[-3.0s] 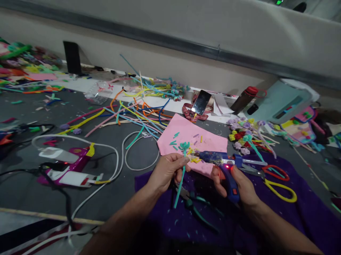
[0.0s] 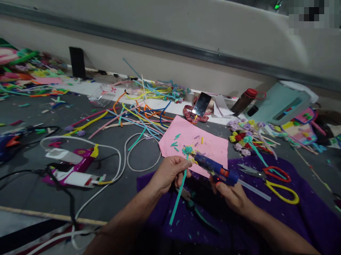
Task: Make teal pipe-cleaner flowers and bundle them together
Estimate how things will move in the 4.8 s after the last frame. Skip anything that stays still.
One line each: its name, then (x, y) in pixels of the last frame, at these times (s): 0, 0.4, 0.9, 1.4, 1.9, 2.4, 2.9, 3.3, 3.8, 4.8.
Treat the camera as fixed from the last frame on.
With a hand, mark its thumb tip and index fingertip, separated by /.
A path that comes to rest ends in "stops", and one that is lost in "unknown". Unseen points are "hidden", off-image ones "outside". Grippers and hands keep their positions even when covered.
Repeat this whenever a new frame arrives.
teal pipe-cleaner flower with stem: (188, 158) (188, 158) (187, 158) (187, 155) (175, 147) (168, 144) (170, 145) (167, 142) (169, 143) (176, 147)
blue hot glue gun: (217, 171) (219, 171) (216, 171) (227, 164) (218, 163) stops
short teal pipe-cleaner piece: hidden hidden hidden hidden hidden hidden hidden (180, 134) (178, 134) (195, 138)
left hand: (192, 162)/(189, 172) (193, 163)/(189, 172) (193, 162)/(190, 173) (191, 159)/(188, 168) (179, 151)/(180, 154) (172, 148)/(172, 152) (174, 150)/(172, 156) (171, 146)/(173, 149) (171, 148)/(175, 151) (178, 151)/(181, 154)
right hand: (217, 185)/(212, 187) (217, 186)/(213, 186) (217, 186)/(215, 189) (227, 173)/(228, 165) (227, 171)/(227, 161) (191, 143)/(188, 143) (178, 146)/(172, 144) (193, 134)/(193, 138) (180, 134)/(177, 134) (193, 144)/(193, 142)

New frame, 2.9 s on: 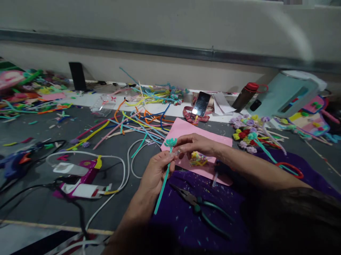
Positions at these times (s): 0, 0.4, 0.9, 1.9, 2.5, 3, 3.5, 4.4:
teal pipe-cleaner flower with stem: (171, 150) (167, 148) (170, 148) (177, 151) (181, 155) (182, 156) (185, 158) (190, 161)
short teal pipe-cleaner piece: hidden (180, 138) (179, 138) (195, 142) (188, 156) (186, 159) (190, 163) (197, 161)
left hand: (175, 155)/(174, 161) (172, 152)/(174, 154) (172, 153)/(176, 156) (179, 156)/(183, 158) (184, 158)/(186, 165) (184, 159)/(185, 168) (189, 162)/(188, 170) (192, 165)/(193, 172)
right hand: (179, 151)/(173, 150) (194, 136)/(194, 140) (182, 137)/(178, 137) (195, 146)/(194, 145) (191, 158)/(191, 156) (187, 156)/(189, 157) (192, 161)/(191, 166) (202, 159)/(201, 162)

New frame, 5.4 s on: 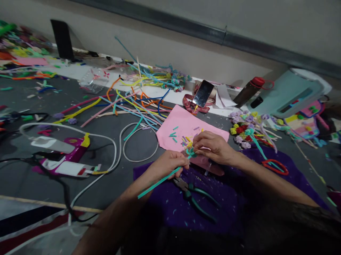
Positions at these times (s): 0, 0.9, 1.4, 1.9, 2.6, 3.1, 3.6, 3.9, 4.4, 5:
teal pipe-cleaner flower with stem: (189, 157) (189, 159) (188, 154) (187, 149) (190, 157) (165, 133) (162, 131) (167, 135) (174, 139) (177, 143)
short teal pipe-cleaner piece: hidden hidden hidden hidden (175, 129) (175, 129) (175, 132) (175, 134) (183, 141) (182, 147)
left hand: (188, 163)/(188, 169) (189, 164)/(189, 171) (189, 158)/(188, 164) (185, 151)/(190, 159) (192, 164)/(191, 169) (166, 137)/(170, 141) (165, 136)/(168, 138) (170, 138)/(173, 141) (179, 143)/(178, 149) (182, 147)/(180, 154)
right hand: (197, 152)/(195, 154) (197, 154)/(194, 155) (204, 144)/(196, 142) (206, 147)/(201, 147) (203, 143)/(197, 142) (181, 132)/(178, 131) (172, 137)/(171, 136) (182, 129)/(180, 127) (185, 139)/(186, 144) (183, 146)/(185, 152)

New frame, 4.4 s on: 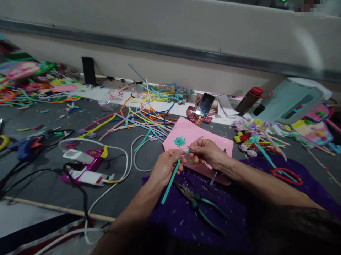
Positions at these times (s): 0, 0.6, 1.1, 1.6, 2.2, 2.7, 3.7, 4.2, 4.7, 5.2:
teal pipe-cleaner flower with stem: (180, 149) (183, 152) (184, 153) (185, 151) (187, 153) stops
blue hot glue gun: (223, 154) (223, 154) (223, 154) (221, 163) (244, 159) (256, 158) (217, 167) (216, 168) (215, 168) (216, 165)
short teal pipe-cleaner piece: (188, 150) (187, 156) (189, 156) (191, 154) (194, 154) (194, 158) hidden hidden hidden hidden
left hand: (184, 152)/(184, 158) (187, 155)/(186, 163) (189, 157)/(186, 164) (190, 157)/(188, 164) (192, 157)/(190, 165) stops
right hand: (190, 148)/(191, 153) (188, 155)/(190, 160) (192, 154)/(193, 161) (230, 150)/(226, 152) (240, 165)/(237, 162) (256, 164)/(238, 160) (219, 179)/(215, 183) (218, 179)/(218, 185) (216, 179)/(217, 186) (218, 176)/(217, 184)

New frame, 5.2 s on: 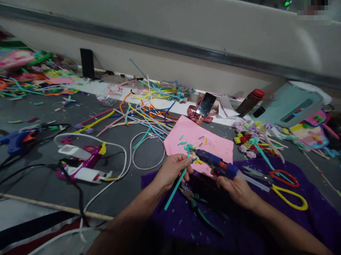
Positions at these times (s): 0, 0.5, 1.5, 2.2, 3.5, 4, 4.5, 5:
teal pipe-cleaner flower with stem: (189, 154) (189, 155) (189, 155) (189, 155) (193, 157) (194, 160) (198, 168) (198, 170)
blue hot glue gun: (217, 165) (218, 165) (217, 166) (218, 166) (224, 161) (231, 165) stops
short teal pipe-cleaner piece: hidden hidden hidden hidden hidden (198, 166) (204, 161) (202, 164)
left hand: (194, 159)/(190, 166) (193, 159)/(190, 167) (193, 159)/(190, 166) (194, 160)/(191, 167) (196, 163)/(193, 172) (197, 164)/(194, 175) (199, 174)/(197, 182) (199, 176)/(198, 183)
right hand: (219, 177)/(218, 184) (218, 177)/(214, 180) (217, 179)/(212, 179) (219, 178)/(214, 182) (232, 171)/(226, 165) (204, 168)/(202, 168) (213, 163)/(210, 163) (207, 165)/(205, 165)

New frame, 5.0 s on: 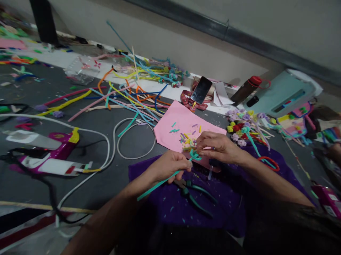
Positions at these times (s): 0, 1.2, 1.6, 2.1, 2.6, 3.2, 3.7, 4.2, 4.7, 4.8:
teal pipe-cleaner flower with stem: (191, 159) (190, 157) (183, 144) (176, 138) (175, 140) (159, 131) (165, 134) (176, 139) (177, 142) (176, 142)
short teal pipe-cleaner piece: hidden hidden hidden hidden hidden (176, 124) (181, 131) (186, 139) (181, 143) (180, 144)
left hand: (192, 165)/(190, 173) (191, 162)/(189, 170) (185, 149)/(190, 153) (178, 143)/(187, 143) (180, 143)/(181, 148) (164, 134)/(163, 136) (169, 137)/(168, 142) (180, 142)/(177, 150) stops
right hand: (200, 155)/(198, 154) (203, 150)/(195, 147) (204, 149)/(197, 146) (179, 153)/(180, 161) (177, 153)/(184, 159) (186, 128)/(184, 129) (174, 126)/(173, 124) (191, 141)/(188, 138) (183, 145)/(182, 142) (183, 145)/(182, 145)

